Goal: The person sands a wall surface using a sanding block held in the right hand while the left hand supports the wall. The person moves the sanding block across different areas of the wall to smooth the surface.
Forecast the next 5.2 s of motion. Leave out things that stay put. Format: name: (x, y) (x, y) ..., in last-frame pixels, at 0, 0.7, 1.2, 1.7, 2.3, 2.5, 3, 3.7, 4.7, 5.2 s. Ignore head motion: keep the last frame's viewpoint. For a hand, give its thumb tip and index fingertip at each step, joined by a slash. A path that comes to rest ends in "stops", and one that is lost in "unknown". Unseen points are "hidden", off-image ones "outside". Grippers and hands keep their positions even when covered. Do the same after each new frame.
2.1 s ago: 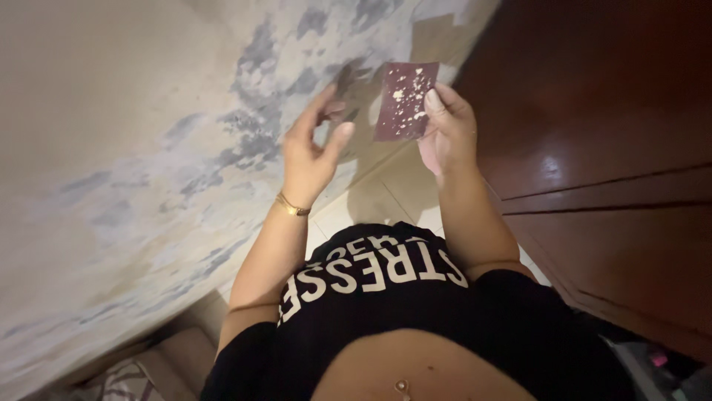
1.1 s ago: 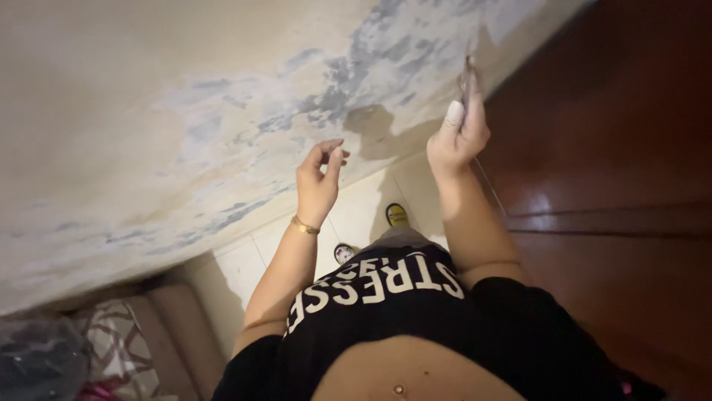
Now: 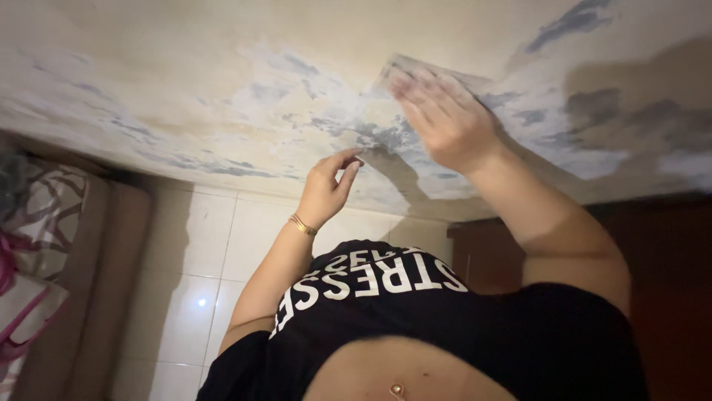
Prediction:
sandpaper sheet: (428, 80) (412, 68) (421, 67) (439, 78) (416, 70) (467, 91) (441, 90) (502, 110) (445, 94) (420, 83)
left hand: (357, 164)/(358, 148) (350, 163)/(354, 149) (343, 159)/(338, 130) (345, 151)/(319, 105) (344, 150)/(321, 106) (346, 150)/(321, 106) (349, 155)/(326, 111) (350, 152)/(325, 107) (345, 153)/(329, 111) (343, 149)/(330, 107)
right hand: (420, 112)/(404, 87) (412, 102)/(395, 77) (422, 103)/(406, 82) (431, 109)/(415, 90) (417, 108)/(397, 82) (456, 116)/(441, 98) (432, 117)/(417, 96) (480, 121)/(467, 108) (433, 119)/(420, 102) (418, 112)/(399, 89)

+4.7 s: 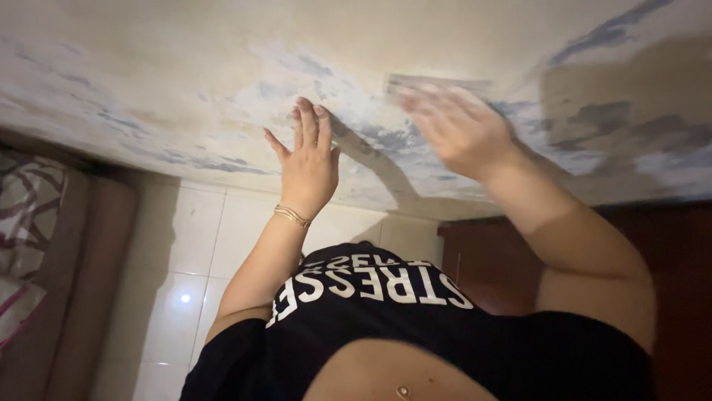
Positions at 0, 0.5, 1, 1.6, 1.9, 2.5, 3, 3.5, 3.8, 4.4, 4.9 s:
sandpaper sheet: (436, 91) (411, 80) (401, 80) (389, 79) (477, 111) (485, 102) (507, 106) (510, 98) (408, 69) (427, 80) (419, 92)
right hand: (423, 117)/(411, 100) (408, 109)/(390, 86) (403, 115)/(383, 90) (391, 113)/(373, 90) (452, 124)/(440, 113) (459, 117)/(448, 109) (482, 119)/(468, 105) (484, 118)/(474, 105) (414, 107)/(394, 87) (426, 115)/(412, 94) (416, 121)/(404, 109)

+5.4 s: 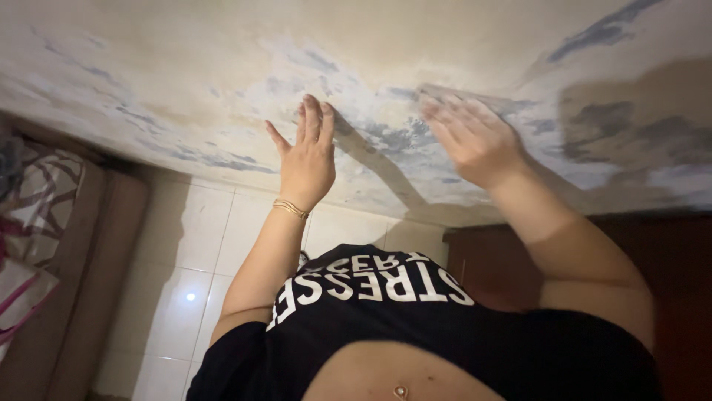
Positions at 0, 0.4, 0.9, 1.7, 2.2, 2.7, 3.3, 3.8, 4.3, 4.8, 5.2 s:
sandpaper sheet: (463, 104) (490, 119) (476, 132) (408, 114) (415, 115) (429, 109) (402, 79) (432, 91) (453, 101) (487, 98) (479, 92)
left hand: (325, 142)/(323, 101) (323, 144)/(323, 102) (326, 148)/(330, 106) (324, 155)/(331, 111) (323, 157)/(333, 111) (328, 151)/(339, 110) (294, 140)/(291, 96) (301, 142)/(301, 99) (302, 143)/(303, 100) (301, 142)/(301, 95) (297, 143)/(300, 94)
right hand: (442, 123)/(430, 107) (470, 138)/(460, 124) (461, 142)/(451, 129) (404, 137)/(388, 116) (410, 137)/(396, 121) (416, 130)/(406, 116) (396, 107)/(380, 91) (417, 111)/(403, 99) (434, 117)/(422, 103) (463, 109)/(454, 102) (464, 113)/(447, 98)

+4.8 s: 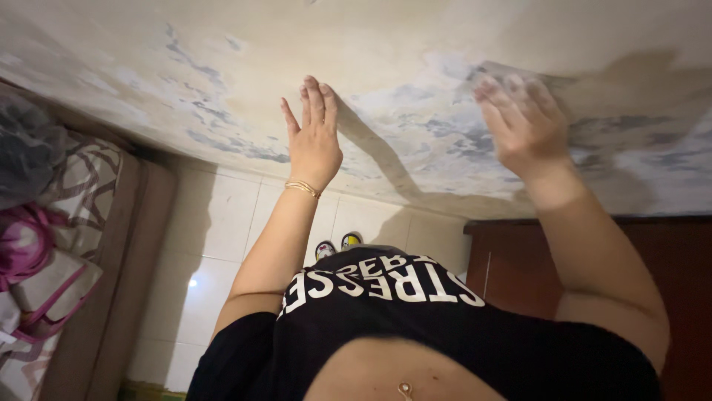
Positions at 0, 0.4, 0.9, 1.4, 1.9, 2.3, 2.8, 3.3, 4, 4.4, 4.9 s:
sandpaper sheet: (515, 86) (507, 79) (473, 51) (474, 43) (459, 48) (511, 91) (528, 101) (538, 110) (490, 76) (551, 118) (539, 113)
left hand: (321, 132)/(323, 84) (317, 133)/(322, 83) (313, 134)/(313, 82) (317, 136)/(317, 85) (323, 136)/(329, 89) (324, 123)/(327, 75) (322, 121)/(324, 73) (322, 121)/(334, 73) (324, 119)/(336, 70) (326, 121)/(339, 72) (326, 124)/(340, 76)
right hand: (489, 96)/(479, 90) (490, 101)/(473, 85) (466, 87)/(446, 69) (466, 86)/(447, 63) (456, 91)/(438, 72) (491, 112)/(473, 102) (492, 112)/(486, 103) (507, 118)/(496, 109) (473, 103)/(459, 91) (522, 122)/(515, 115) (511, 121)/(503, 113)

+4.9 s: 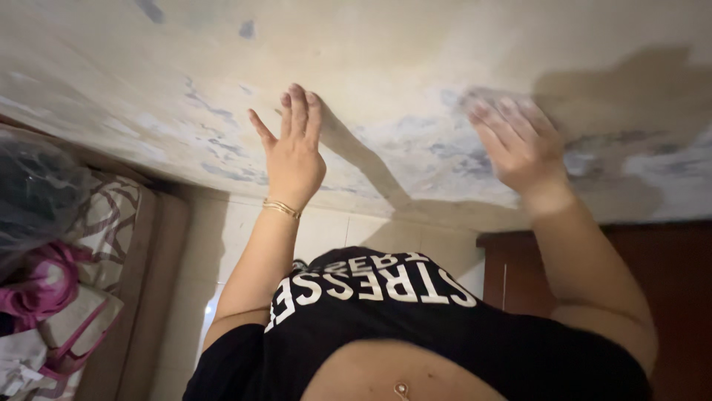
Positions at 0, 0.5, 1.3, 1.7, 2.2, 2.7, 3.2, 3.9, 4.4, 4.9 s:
sandpaper sheet: (506, 107) (486, 92) (493, 94) (510, 126) (493, 111) (486, 88) (483, 84) (475, 112) (456, 100) (444, 109)
right hand: (479, 117)/(470, 110) (469, 112)/(459, 103) (465, 110)/(459, 103) (490, 131)/(483, 121) (467, 124)/(465, 115) (464, 114)/(457, 103) (465, 108)/(455, 97) (461, 124)/(448, 109) (438, 110)/(428, 99) (428, 128)/(417, 110)

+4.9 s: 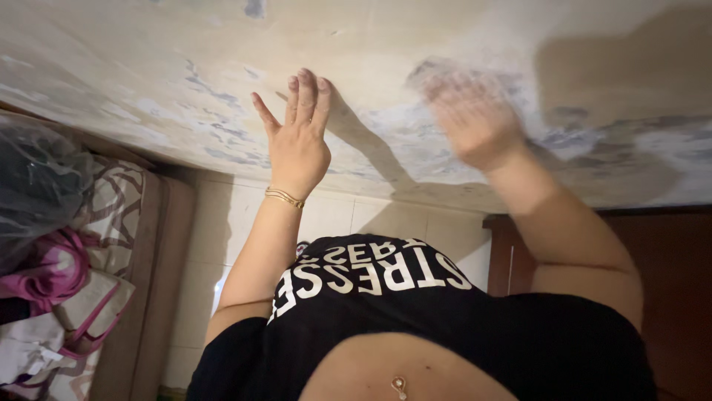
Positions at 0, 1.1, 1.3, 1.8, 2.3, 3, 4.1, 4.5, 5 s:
sandpaper sheet: (458, 82) (438, 83) (408, 105) (402, 112) (405, 113) (409, 64) (437, 15) outside hidden
left hand: (306, 129)/(321, 78) (303, 132)/(320, 81) (302, 130)/(318, 80) (288, 134)/(294, 79) (291, 142)/(294, 89) (293, 156)/(292, 105) (296, 157)/(297, 110) (301, 156)/(303, 106) (303, 157)/(307, 109)
right hand: (440, 105)/(429, 85) (430, 112)/(418, 100) (411, 122)/(392, 106) (405, 129)/(390, 114) (407, 129)/(391, 112) (415, 92)/(398, 71) (438, 27)/outside (442, 30)/(418, 4) unknown

